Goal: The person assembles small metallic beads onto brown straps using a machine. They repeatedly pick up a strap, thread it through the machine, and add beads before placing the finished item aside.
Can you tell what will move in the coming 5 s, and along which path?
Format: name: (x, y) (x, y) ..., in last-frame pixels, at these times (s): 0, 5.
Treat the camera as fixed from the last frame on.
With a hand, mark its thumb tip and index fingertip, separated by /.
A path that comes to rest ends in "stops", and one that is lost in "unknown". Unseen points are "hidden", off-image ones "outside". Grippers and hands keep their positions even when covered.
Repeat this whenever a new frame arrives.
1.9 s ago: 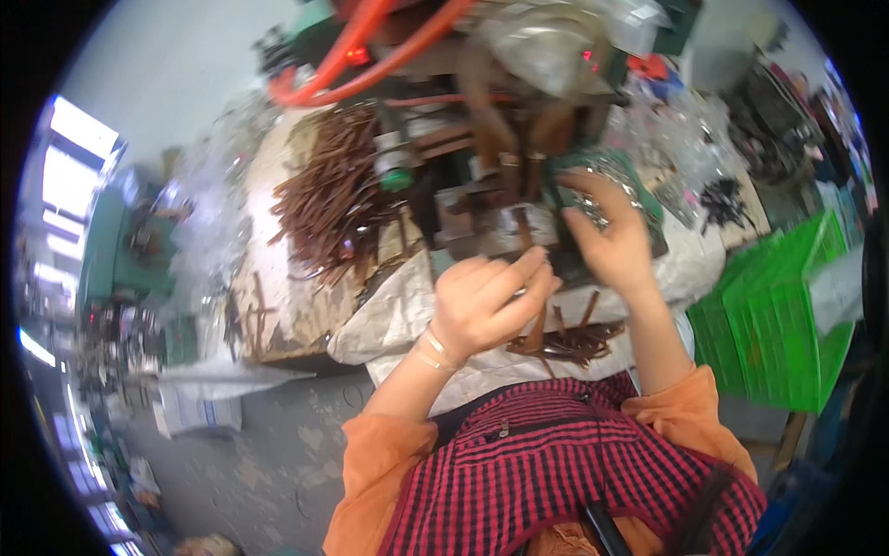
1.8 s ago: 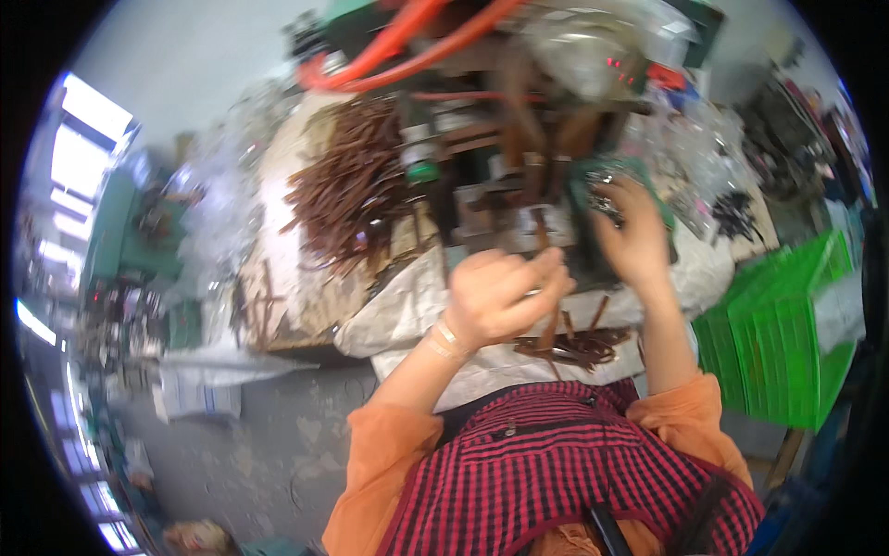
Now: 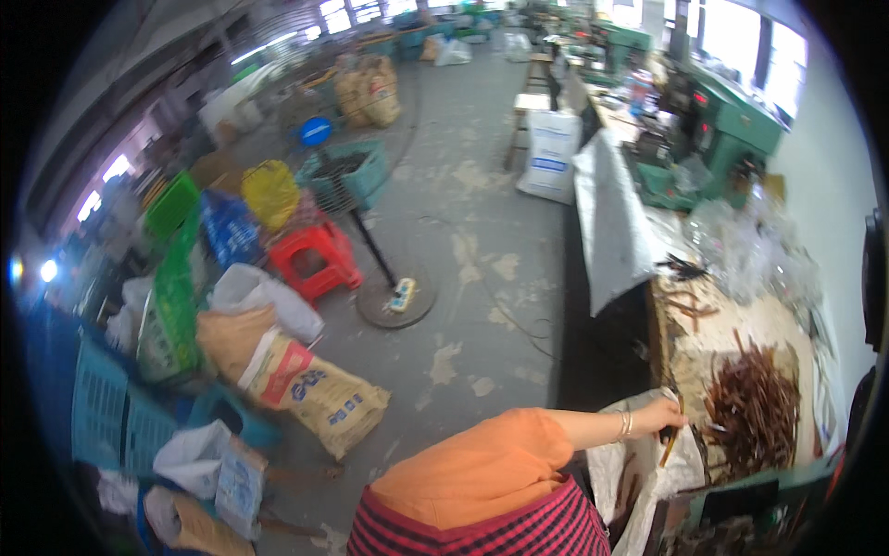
brown strap: (672, 434) (646, 443)
left hand: (688, 422)/(677, 427) (656, 432)/(658, 432)

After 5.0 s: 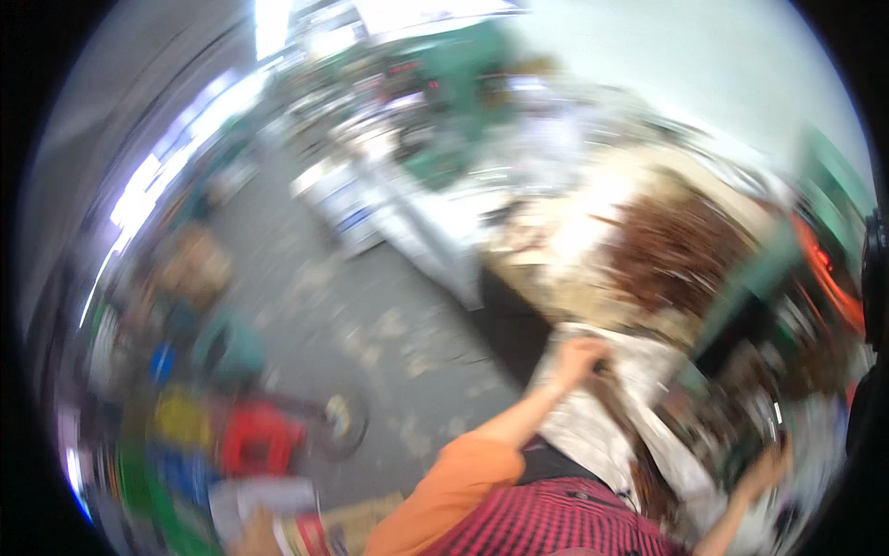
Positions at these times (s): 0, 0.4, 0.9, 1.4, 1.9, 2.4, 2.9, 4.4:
brown strap: (606, 370) (626, 364) (659, 354) (704, 337) (797, 329) (696, 341) (615, 344) (643, 346)
white woven sack sheet: (625, 424) (625, 424) (625, 424) (625, 424) (625, 424) (625, 424) (625, 424) (674, 474)
left hand: (606, 355)/(608, 352) (675, 332)/(672, 335) (725, 360)/(723, 360) (709, 339)/(711, 340) (800, 355)/(794, 348) (745, 409)/(736, 399) (623, 344)/(613, 351) (657, 339)/(645, 338)
right hand: (776, 447)/(785, 438) (765, 451)/(772, 449) (762, 455)/(766, 453) (774, 409)/(789, 398) (779, 407)/(790, 398) (769, 454)/(787, 433) (710, 512)/(729, 501) (582, 549)/(588, 546)

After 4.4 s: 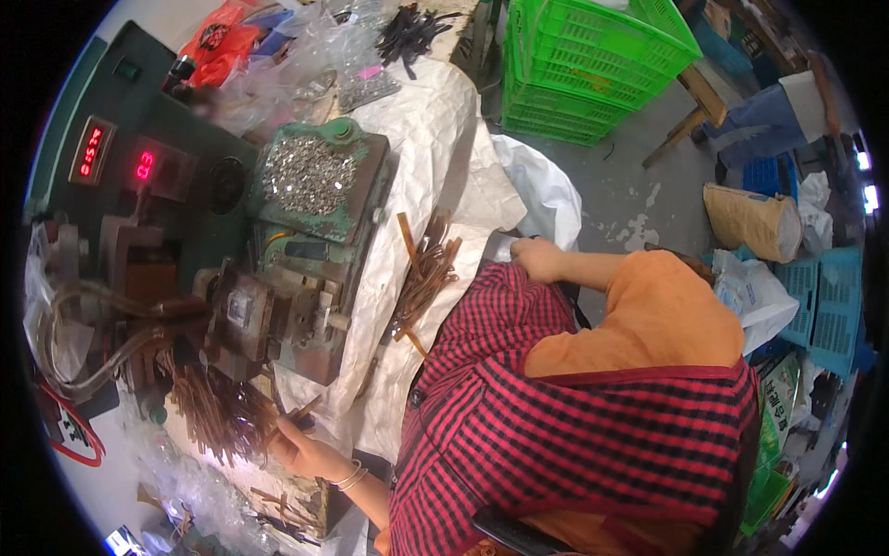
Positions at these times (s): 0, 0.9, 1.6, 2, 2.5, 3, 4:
brown strap: (292, 420) (502, 180) (425, 231) (260, 391) (276, 328) stops
white woven sack sheet: (403, 229) (409, 204) (402, 249) (359, 344) stops
left hand: (277, 419)/(285, 418) (498, 200)/(489, 199) (438, 256)/(433, 251) (307, 379)/(291, 387) (313, 309)/(299, 311) (304, 380)/(290, 379) (209, 407)/(206, 406)
right hand: (522, 277)/(517, 270) (502, 159)/(502, 153) (471, 138)/(464, 123) (342, 181)/(337, 164) (320, 147)/(317, 143) (314, 163)/(305, 160) (279, 235)/(263, 227)

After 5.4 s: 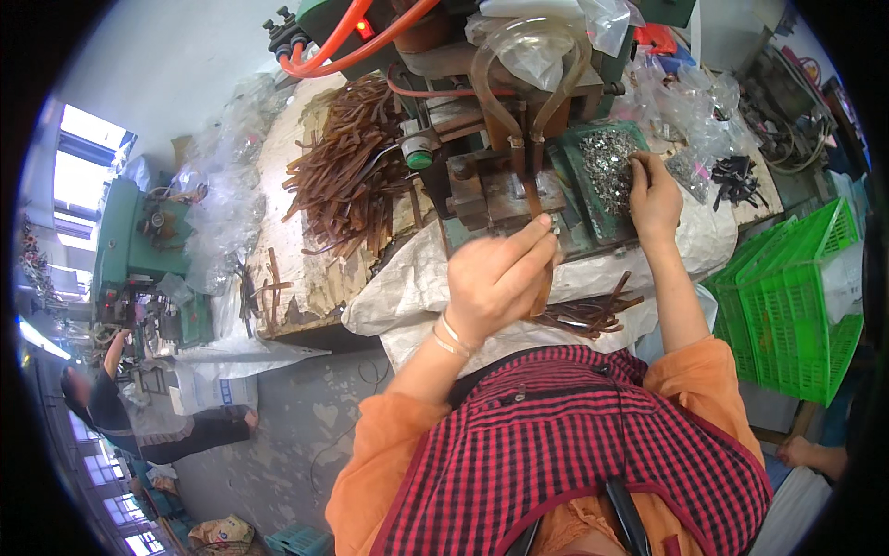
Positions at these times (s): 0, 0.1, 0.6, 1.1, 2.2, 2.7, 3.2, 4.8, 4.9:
brown strap: hidden hidden hidden (334, 227) (545, 245) (575, 228) (559, 246) hidden hidden
left hand: (539, 258)/(545, 249) (485, 264)/(489, 253) (360, 195)/(354, 188) (351, 225)/(353, 215) (556, 251)/(557, 243) (534, 274)/(536, 257) (327, 245)/(319, 236) (543, 238)/(548, 231) (546, 236)/(550, 228)
right hand: (634, 166)/(636, 160) (637, 174)/(639, 168) (630, 181)/(631, 170) (621, 192)/(620, 176) (626, 184)/(629, 174) (617, 170)/(624, 158) (627, 165)/(625, 157) (631, 209)/(642, 195) (627, 205)/(638, 193)

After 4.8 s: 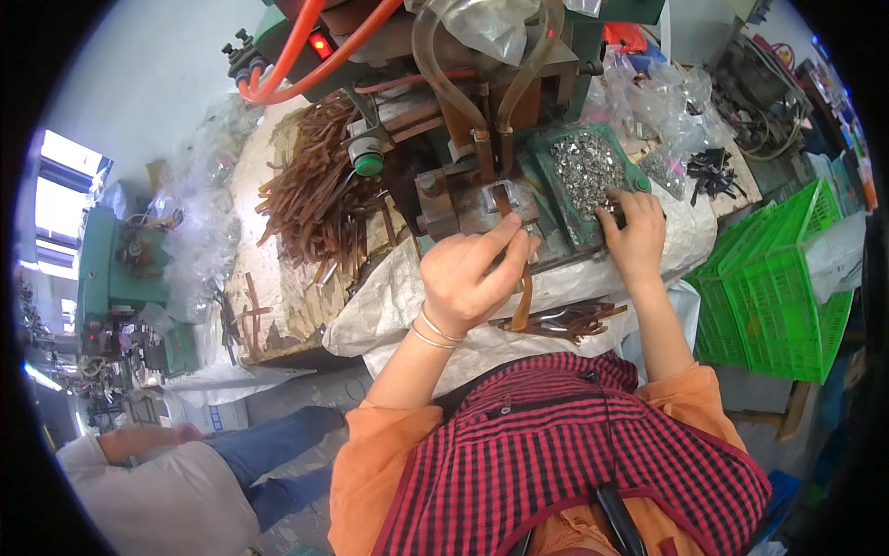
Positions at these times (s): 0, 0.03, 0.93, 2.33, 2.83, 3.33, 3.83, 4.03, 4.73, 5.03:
brown strap: hidden hidden hidden (312, 186) (518, 256) (521, 258) (521, 258) (521, 258) (521, 258) hidden
brown strap: hidden hidden hidden hidden hidden hidden hidden hidden (346, 230) (376, 229)
left hand: (519, 250)/(523, 242) (521, 246)/(525, 239) (355, 179)/(355, 176) (353, 169)/(348, 158) (524, 259)/(527, 248) (457, 298)/(455, 289) (334, 213)/(334, 209) (309, 213)/(307, 207) (344, 228)/(350, 223) (413, 212)/(400, 206)
right hand: (608, 211)/(619, 196) (604, 207)/(614, 195) (614, 159)/(613, 148) (508, 183)/(513, 140) (604, 174)/(607, 166) (613, 166)/(614, 161) (616, 171)/(612, 161) (646, 198)/(645, 187) (515, 179)/(521, 141) (519, 205)/(517, 145)

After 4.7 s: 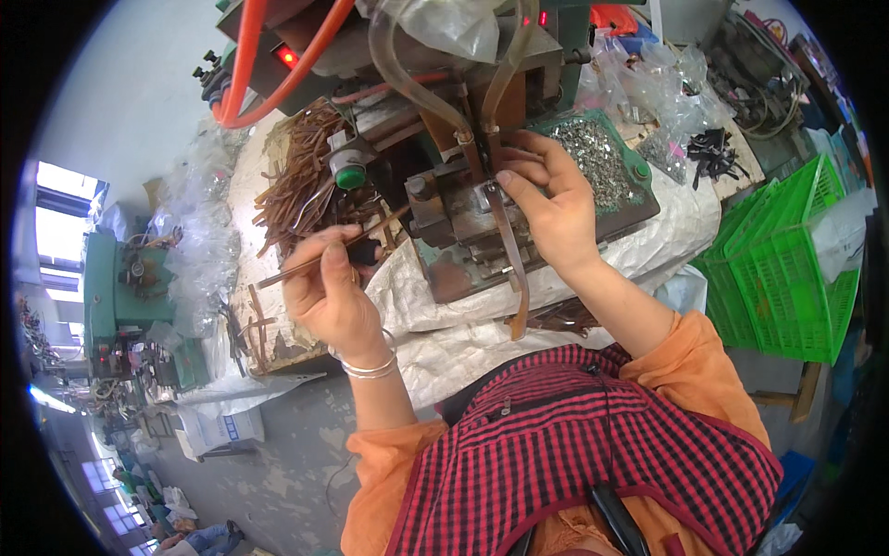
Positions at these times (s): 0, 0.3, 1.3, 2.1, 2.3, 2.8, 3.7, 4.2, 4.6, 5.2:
brown strap: (333, 247) (360, 247) (513, 261) (513, 261) (513, 261) hidden hidden hidden hidden hidden
brown strap: hidden hidden hidden hidden (349, 238) (467, 240) (525, 255) stops
left hand: (332, 245)/(338, 239) (398, 225)/(382, 221) (335, 308)/(329, 306) (356, 255)/(350, 257) (359, 233)/(351, 237) (488, 268)/(476, 262) (307, 292)/(300, 280) (342, 251)/(337, 236) (316, 222)/(308, 217) (327, 246)/(327, 229)
right hand: (504, 177)/(508, 136) (510, 204)/(504, 141) (598, 165)/(600, 155) (618, 193)/(614, 178) (518, 167)/(517, 144) (504, 193)/(509, 143) (612, 167)/(612, 157) (641, 189)/(640, 177) (545, 170)/(542, 153) (507, 170)/(516, 135)

